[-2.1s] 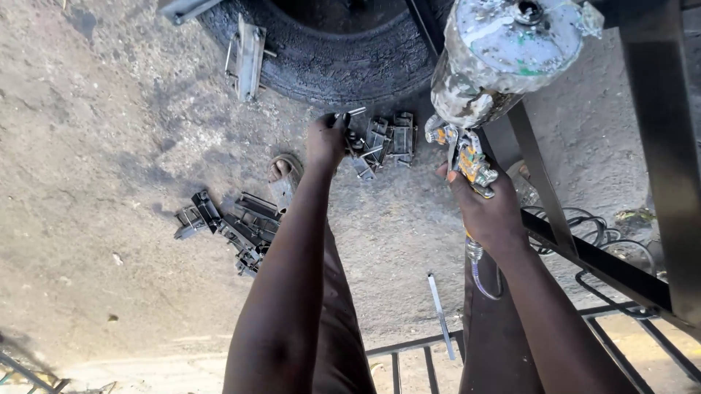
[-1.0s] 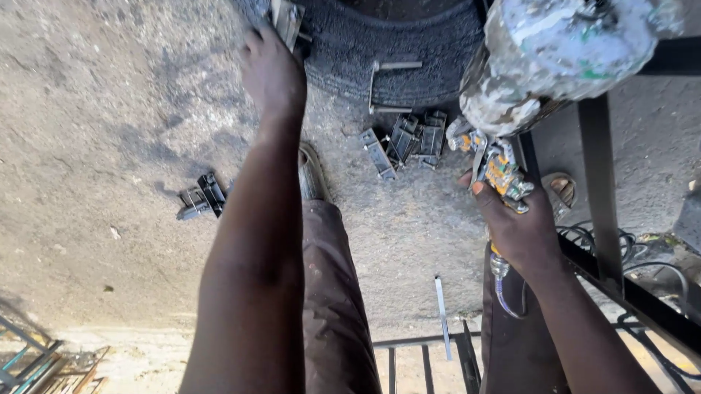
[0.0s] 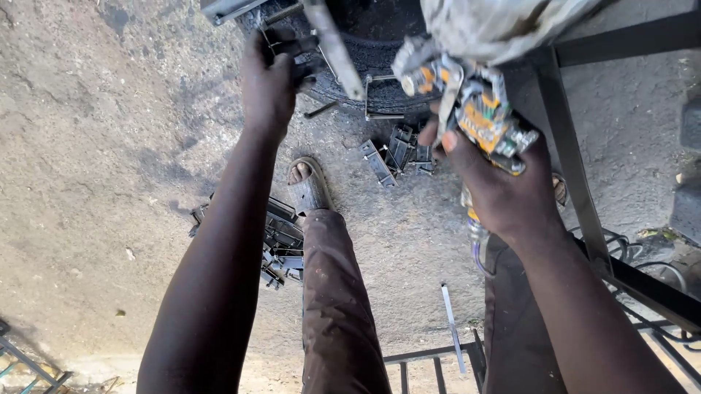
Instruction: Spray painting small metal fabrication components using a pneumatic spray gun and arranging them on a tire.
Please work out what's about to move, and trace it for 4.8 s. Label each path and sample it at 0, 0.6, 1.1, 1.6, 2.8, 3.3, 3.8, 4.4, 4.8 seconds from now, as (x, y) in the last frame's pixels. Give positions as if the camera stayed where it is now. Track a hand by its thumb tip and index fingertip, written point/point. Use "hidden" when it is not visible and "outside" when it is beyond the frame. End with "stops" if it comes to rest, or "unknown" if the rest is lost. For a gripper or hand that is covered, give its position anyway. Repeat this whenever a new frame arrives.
paint-spattered pneumatic spray gun: (476, 60) (530, 131) (538, 126) (548, 140) (520, 114) (544, 133) (537, 28) (536, 33) outside
steel angle bracket with two holes: (333, 47) hidden hidden hidden (351, 72) (358, 81) (345, 26) (357, 16) (381, 19)
long steel bolt: hidden (343, 116) (375, 90) hidden (348, 69) (358, 83) hidden hidden hidden
left hand: (288, 57)/(289, 36) (349, 136)/(354, 118) (374, 96)/(376, 86) (387, 65)/(381, 45) (359, 85)/(348, 86) (345, 82)/(335, 72) (342, 32)/(344, 18) outside/(356, 10) (301, 9)/(384, 9)
right hand: (446, 140)/(432, 122) (486, 202)/(479, 197) (498, 208)/(488, 203) (515, 201)/(483, 191) (463, 169)/(447, 166) (490, 192)/(469, 188) (474, 117)/(454, 116) (488, 142)/(472, 151) (493, 120)/(474, 126)

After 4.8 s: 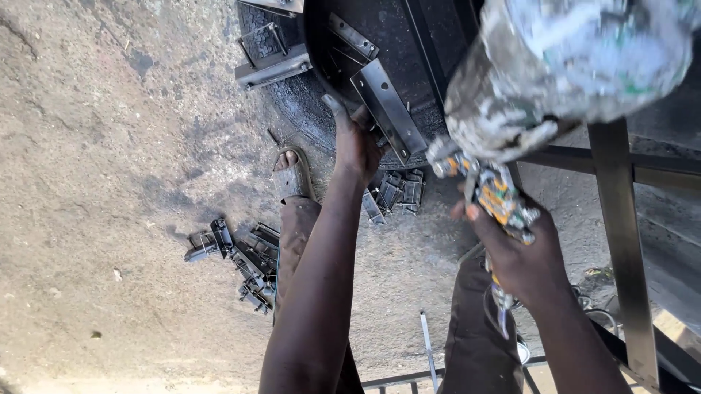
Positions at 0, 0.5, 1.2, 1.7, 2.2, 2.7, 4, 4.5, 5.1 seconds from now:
paint-spattered pneumatic spray gun: (504, 131) (509, 128) (531, 117) (546, 176) (542, 133) (533, 130) (536, 151) (529, 147) (533, 95)
steel angle bracket with two holes: (389, 112) (394, 116) (399, 120) (400, 126) (385, 138) (401, 135) (406, 115) (404, 108) (412, 112)
left hand: (328, 101)/(390, 102) (335, 101)/(399, 102) (344, 103)/(398, 102) (391, 118)/(393, 120) (382, 109)/(386, 113) (396, 118)/(399, 118) (388, 110)/(389, 109) (358, 100)/(388, 102) (353, 93)/(395, 104)
right hand: (471, 211)/(459, 211) (474, 205)/(460, 209) (492, 196)/(484, 186) (513, 244)/(495, 251) (499, 211)/(485, 213) (496, 204)/(481, 198) (507, 222)/(492, 228) (500, 224)/(484, 232) (494, 172)/(481, 181)

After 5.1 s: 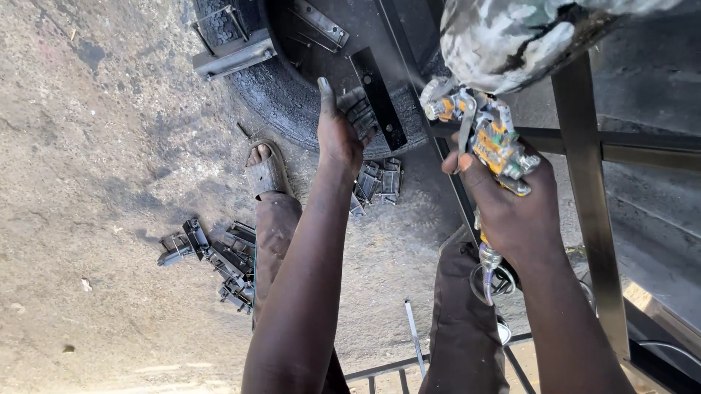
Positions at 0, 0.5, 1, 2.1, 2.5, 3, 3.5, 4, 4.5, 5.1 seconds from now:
paint-spattered pneumatic spray gun: (498, 77) (503, 148) (472, 111) (344, 75) (405, 92) (424, 107) (471, 85) (491, 68) (484, 108) (517, 110)
steel angle bracket with two holes: (379, 98) (367, 94) (363, 100) (167, 207) stops
steel angle bracket with long bolts: (234, 55) (234, 55) (234, 55) (234, 55) (253, 49) (264, 66) (267, 17) (293, 31) (324, 77) (322, 69)
left hand: (318, 81)/(363, 92) (292, 86)/(356, 85) (305, 83)/(349, 91) (200, 114)/(188, 101) (243, 63)/(233, 37) (260, 73)/(252, 77) (246, 62)/(235, 36) (274, 31)/(283, 21) (307, 105)/(303, 97) (318, 71)/(312, 71)
right hand: (463, 158)/(450, 169) (474, 222)/(462, 228) (447, 192)/(437, 198) (327, 139)/(326, 135) (370, 154)/(368, 142) (396, 172)/(395, 154) (421, 153)/(416, 139) (436, 139)/(422, 136) (439, 176)/(430, 169) (460, 170)/(450, 159)

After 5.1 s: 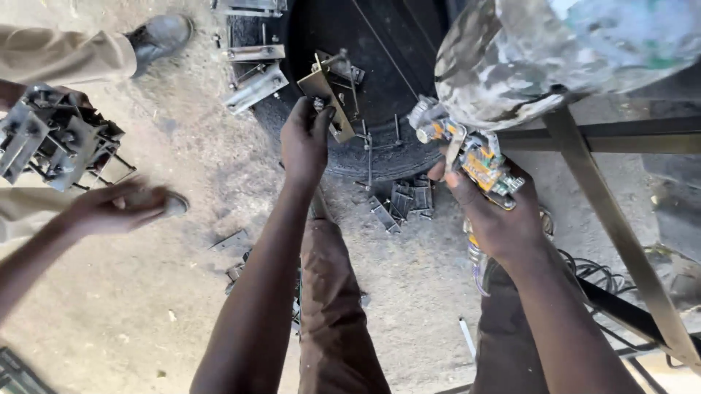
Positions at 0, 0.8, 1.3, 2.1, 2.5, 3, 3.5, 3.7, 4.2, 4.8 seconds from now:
paint-spattered pneumatic spray gun: (493, 107) (495, 96) (482, 140) (496, 179) (490, 135) (520, 156) (519, 156) (525, 161) (523, 161) (534, 159)
steel angle bracket with long bolts: (326, 103) (344, 107) (352, 108) (365, 120) (392, 149) (395, 155) (358, 153) (355, 150) (360, 159) (381, 164)
left hand: (328, 105)/(324, 105) (343, 112)/(344, 111) (297, 96)/(349, 97) (309, 121)/(357, 115) (351, 145)/(383, 140) (388, 155)/(391, 148) (344, 141)/(345, 149) (389, 158)/(331, 152) (373, 175)/(353, 170) (371, 153)/(379, 143)
right hand: (451, 169)/(442, 161) (455, 168)/(445, 173) (470, 211)/(461, 220) (474, 245)/(475, 245) (458, 204)/(448, 208) (484, 221)/(478, 202) (482, 217)/(475, 208) (492, 220)/(482, 217) (490, 222)/(485, 209) (498, 224)/(490, 218)

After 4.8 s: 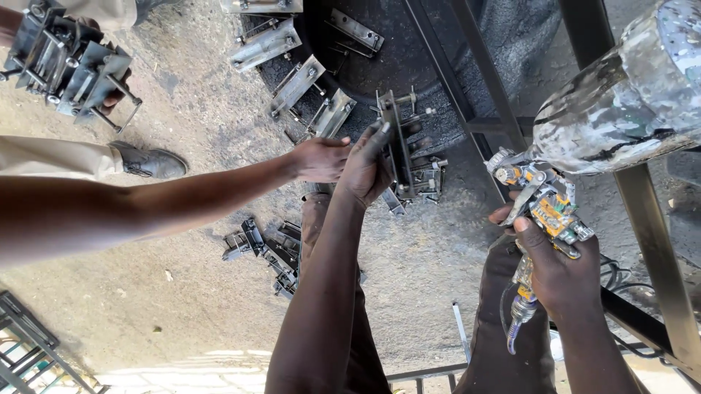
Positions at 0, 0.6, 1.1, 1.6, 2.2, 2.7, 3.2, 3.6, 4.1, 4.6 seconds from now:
paint-spattered pneumatic spray gun: (570, 151) (577, 152) (572, 157) (554, 135) (563, 124) (583, 194) (553, 167) (556, 145) (537, 118) (569, 110)
steel angle bracket with long bolts: (395, 142) (420, 140) (403, 146) (416, 110) (417, 120) (400, 107) (408, 110) (407, 127) (410, 131) (407, 124)
left hand: (386, 129)/(395, 119) (421, 142)/(409, 112) (395, 142)/(393, 123) (398, 114)/(398, 94) (391, 115)/(397, 101) (378, 110)/(382, 99) (387, 114)/(385, 96) (386, 129)/(389, 108) (392, 130)/(399, 110) (388, 118)/(394, 100)
right hand: (518, 218)/(509, 211) (521, 220)/(514, 201) (519, 220)/(503, 220) (509, 208)/(495, 210) (519, 198)/(502, 200) (533, 260)/(512, 256) (516, 240)/(500, 241) (511, 224)/(493, 226) (511, 203)/(493, 206) (530, 190)/(512, 200)

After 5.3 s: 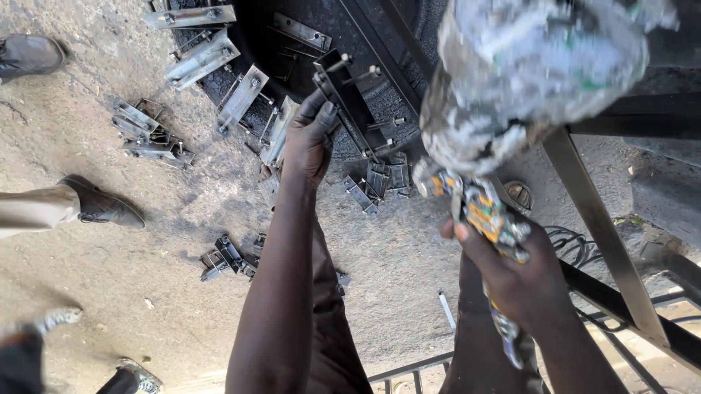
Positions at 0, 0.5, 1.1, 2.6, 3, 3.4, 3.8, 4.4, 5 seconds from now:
paint-spattered pneumatic spray gun: (482, 151) (475, 152) (450, 145) (355, 161) (360, 105) (258, 109) (277, 89) (276, 127) (341, 116)
steel angle bracket with long bolts: (349, 105) (345, 119) (295, 137) (243, 248) (243, 248) (243, 248) (243, 248) (243, 248) hidden
left hand: (334, 109)/(329, 85) (337, 111)/(326, 104) (286, 143)/(269, 148) (278, 211)/(278, 209) (278, 206)/(281, 201) (267, 208)/(271, 203) (266, 210)/(268, 204) (272, 205)/(273, 202) (294, 170)/(281, 162)
right hand: (461, 228)/(447, 232) (456, 227)/(444, 233) (417, 219)/(405, 214) (345, 208)/(351, 207) (357, 165)/(355, 175) (285, 154)/(295, 155) (299, 138)/(306, 128) (296, 177)/(303, 165) (352, 170)/(350, 170)

